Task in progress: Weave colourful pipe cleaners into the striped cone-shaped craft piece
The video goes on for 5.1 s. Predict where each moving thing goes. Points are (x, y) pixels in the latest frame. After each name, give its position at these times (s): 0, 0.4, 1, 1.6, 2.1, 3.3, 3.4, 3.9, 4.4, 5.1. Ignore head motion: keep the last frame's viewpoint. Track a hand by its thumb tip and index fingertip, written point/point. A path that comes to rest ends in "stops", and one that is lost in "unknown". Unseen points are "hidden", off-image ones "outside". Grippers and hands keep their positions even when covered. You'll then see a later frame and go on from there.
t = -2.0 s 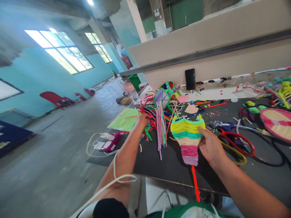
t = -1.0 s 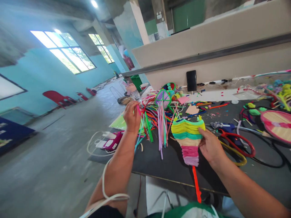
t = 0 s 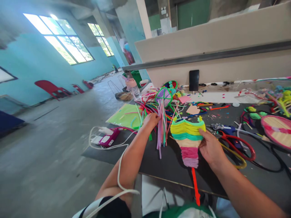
striped woven pipe-cleaner cone with red handle: (189, 142) (188, 143) (187, 142) (187, 142) (187, 143) (187, 142) (187, 143) (185, 147) (179, 153) (180, 154)
light green pipe cleaner: hidden hidden hidden (161, 122) (160, 123) (139, 113) (150, 118) (152, 131) (154, 127) (150, 131)
left hand: (160, 117)/(159, 119) (156, 115)/(156, 118) (160, 122)/(161, 120) (164, 123)/(163, 123) (160, 117)/(157, 118) (156, 116)/(154, 115) (159, 119)/(156, 118) (167, 126)/(163, 126) (162, 126)/(166, 115) (164, 131)/(168, 119)
right hand: (198, 129)/(195, 123) (197, 129)/(194, 123) (197, 129)/(195, 123) (196, 130)/(195, 124) (196, 130)/(194, 124) (199, 129)/(196, 121) (199, 130)/(196, 122) (197, 133)/(193, 126) (191, 138)/(187, 132) (189, 138)/(186, 131)

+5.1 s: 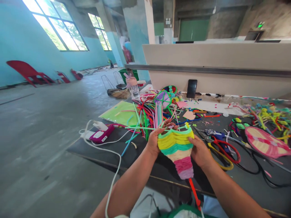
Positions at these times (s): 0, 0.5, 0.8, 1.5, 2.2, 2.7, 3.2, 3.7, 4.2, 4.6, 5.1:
striped woven pipe-cleaner cone with red handle: (179, 153) (178, 157) (178, 160) (181, 164) (182, 166) (182, 165) (186, 165) (186, 164) stops
light green pipe cleaner: (152, 129) (152, 131) (156, 131) (161, 136) (164, 135) (162, 133) (181, 134) (180, 135) (181, 136) (181, 135) (183, 134)
left hand: (166, 130)/(170, 119) (168, 134)/(172, 122) (169, 136)/(175, 124) (173, 143)/(177, 129) (177, 140)/(178, 135) (177, 141)/(178, 136) (180, 144)/(182, 137) (180, 142)/(181, 138) (181, 142)/(181, 139) (178, 135)/(176, 126) (184, 125)/(186, 126)
right hand: (188, 138)/(185, 133) (182, 132)/(181, 134) (181, 136)/(181, 135) (190, 141)/(188, 139) (162, 130)/(166, 135) (157, 132)/(159, 135) (179, 126)/(181, 130) (178, 127)/(183, 133) (181, 131)/(184, 137) (181, 131)/(184, 135) (187, 131)/(182, 126)

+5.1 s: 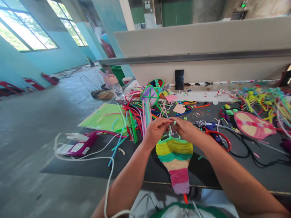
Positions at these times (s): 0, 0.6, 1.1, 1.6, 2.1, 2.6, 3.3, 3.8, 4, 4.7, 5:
striped woven pipe-cleaner cone with red handle: (176, 163) (176, 163) (178, 163) (178, 163) (176, 163) (176, 163) (176, 164) (172, 165) (169, 168) (162, 172) (166, 171)
light green pipe cleaner: (171, 133) (173, 133) (174, 135) (173, 134) (170, 131) (171, 132) (170, 134) (166, 138) (161, 141) (155, 141) (166, 139)
left hand: (170, 123)/(173, 123) (173, 128)/(174, 126) (173, 128)/(175, 127) (173, 129)/(175, 127) (163, 128)/(162, 128) (156, 123)/(153, 124) (150, 122)/(148, 123) (152, 120)/(150, 122) (150, 119)/(146, 120) (160, 122)/(158, 121) (167, 128)/(171, 124)
right hand: (176, 127)/(170, 124) (173, 129)/(170, 123) (173, 130)/(172, 131) (177, 128)/(173, 130) (176, 123)/(175, 127) (182, 115)/(182, 118) (180, 120)/(182, 121) (169, 154)/(169, 156) (168, 165)/(164, 165) (165, 135)/(161, 122) (163, 132)/(163, 134)

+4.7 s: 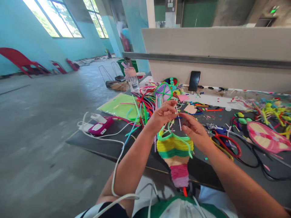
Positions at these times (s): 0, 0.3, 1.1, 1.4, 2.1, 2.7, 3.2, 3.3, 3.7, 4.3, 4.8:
striped woven pipe-cleaner cone with red handle: (176, 159) (180, 159) (176, 159) (173, 160) (176, 159) (181, 150) (185, 143) stops
light green pipe cleaner: (171, 132) (182, 132) (169, 131) (168, 134) (174, 132) (185, 122) (185, 117) (186, 118) (187, 120) (190, 123) (190, 124)
left hand: (178, 115)/(176, 114) (185, 122)/(189, 119) (150, 116)/(153, 124) (146, 119)/(147, 128) (149, 119)/(150, 124) (182, 124)/(183, 126) (183, 120)/(183, 119) (182, 120)/(183, 120) (180, 120)/(183, 121) (183, 122)/(185, 124) (186, 125)/(185, 126)
right hand: (182, 127)/(178, 116) (180, 125)/(178, 128) (188, 119)/(187, 133) (182, 123)/(189, 137) (180, 129)/(179, 128) (194, 114)/(190, 114) (197, 120)/(193, 122) (196, 120)/(193, 122) (197, 119)/(194, 122) (198, 119)/(193, 122) (197, 120)/(194, 125)

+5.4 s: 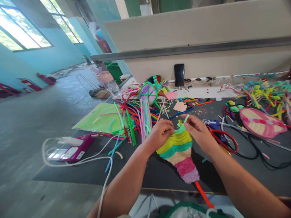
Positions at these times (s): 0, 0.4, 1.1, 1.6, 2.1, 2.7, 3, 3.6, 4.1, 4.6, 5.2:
striped woven pipe-cleaner cone with red handle: (179, 155) (181, 156) (179, 153) (180, 151) (180, 151) (182, 151) (183, 151) (184, 152) (184, 156) (185, 159) (185, 159)
light green pipe cleaner: (179, 129) (182, 128) (178, 126) (178, 124) (179, 126) (182, 126) (182, 125) (183, 127) (185, 127) (182, 132) (182, 126)
left hand: (175, 130)/(175, 134) (176, 131)/(176, 134) (175, 129)/(176, 125) (169, 124)/(171, 123) (173, 126)/(174, 126) (176, 127)/(176, 128) (177, 128)/(176, 129) (175, 126)/(177, 126) (182, 124)/(191, 124) (170, 133)/(179, 129) (182, 149)/(178, 130)
right hand: (184, 124)/(180, 119) (189, 121)/(187, 123) (182, 128)/(178, 127) (184, 124)/(181, 123) (184, 124)/(181, 123) (185, 124)/(181, 124) (184, 124)/(180, 127) (186, 124)/(183, 130) (186, 127)/(185, 135) (187, 127)/(183, 135) (183, 130)/(183, 139)

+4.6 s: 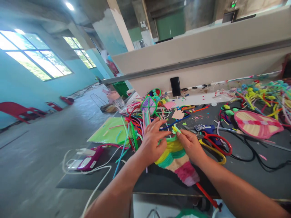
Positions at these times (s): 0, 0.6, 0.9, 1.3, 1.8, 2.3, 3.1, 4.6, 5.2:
striped woven pipe-cleaner cone with red handle: (176, 160) (178, 162) (179, 162) (179, 163) (179, 164) (177, 165) (178, 167) (174, 171) (176, 173)
light green pipe cleaner: (173, 137) (175, 132) (174, 133) (172, 135) (171, 136) (171, 138) (171, 137) (168, 144) (170, 142)
left hand: (163, 139)/(171, 135) (176, 153)/(172, 136) (172, 149)/(171, 136) (167, 140)/(169, 138) (166, 142)/(168, 140) (166, 143)/(171, 142) (167, 144)/(166, 146) (168, 139)/(165, 141) (166, 148)/(170, 148)
right hand: (177, 133)/(175, 140) (175, 136)/(176, 144) (175, 135)/(174, 142) (174, 136)/(173, 143) (173, 137)/(173, 142) (172, 137)/(172, 143) (172, 138)/(179, 146) (169, 141)/(172, 150) (169, 143)/(174, 150)

